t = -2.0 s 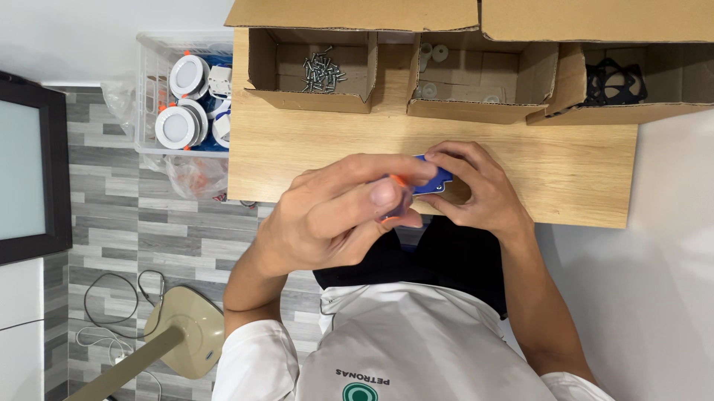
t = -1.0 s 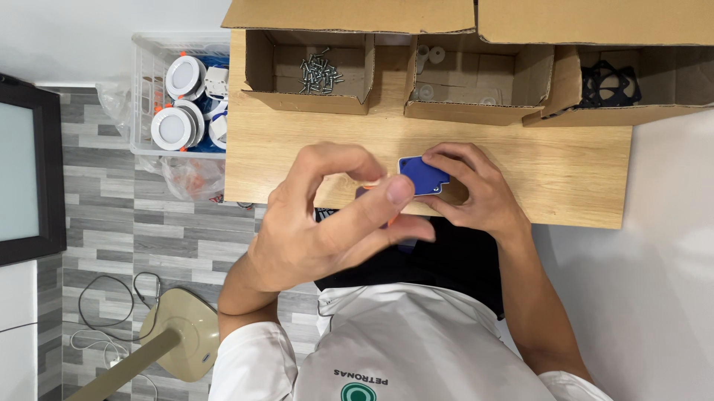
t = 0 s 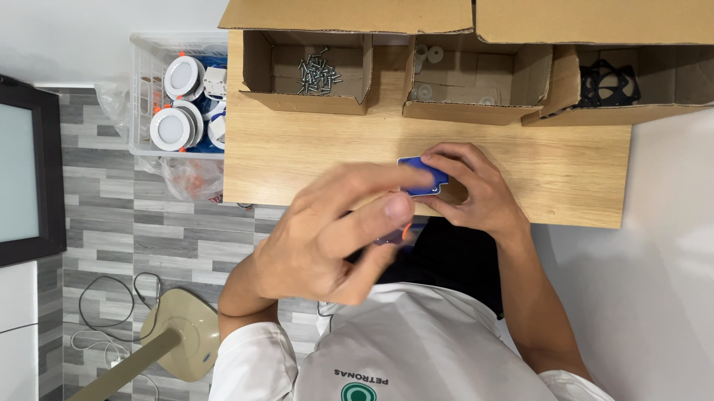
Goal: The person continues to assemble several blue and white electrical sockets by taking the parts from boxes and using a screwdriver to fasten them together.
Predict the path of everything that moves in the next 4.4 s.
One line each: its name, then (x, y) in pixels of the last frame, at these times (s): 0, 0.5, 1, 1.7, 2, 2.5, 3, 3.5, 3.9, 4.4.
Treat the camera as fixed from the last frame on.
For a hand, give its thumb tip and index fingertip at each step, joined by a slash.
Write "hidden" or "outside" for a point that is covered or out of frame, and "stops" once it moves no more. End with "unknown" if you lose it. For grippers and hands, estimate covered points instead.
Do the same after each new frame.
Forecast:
screwdriver with orange and clear handle: (392, 228) (401, 207) (411, 222) (411, 221) (420, 227) (419, 236) (419, 232) (424, 232) stops
left hand: (393, 222)/(407, 205) (401, 225)/(412, 222) (386, 206)/(410, 217) (413, 234)/(403, 179) (405, 223)/(419, 201) (407, 222)/(424, 219) (421, 242)/(415, 173) (421, 233)/(424, 186) (419, 237)/(424, 195) (417, 242)/(420, 203)

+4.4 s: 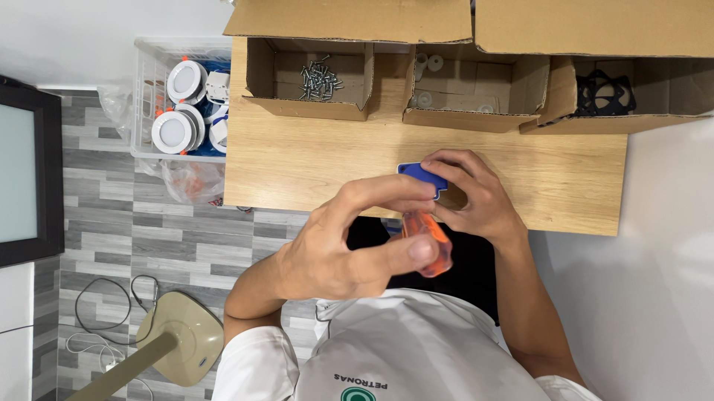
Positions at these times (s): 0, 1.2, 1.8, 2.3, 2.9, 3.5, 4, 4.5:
left hand: (418, 243)/(421, 205) (431, 248)/(428, 180) (430, 253)/(434, 188) (425, 238)/(432, 230) (423, 219)/(426, 200) (431, 221)/(426, 186) (421, 226)/(441, 195) (419, 220)/(435, 195)

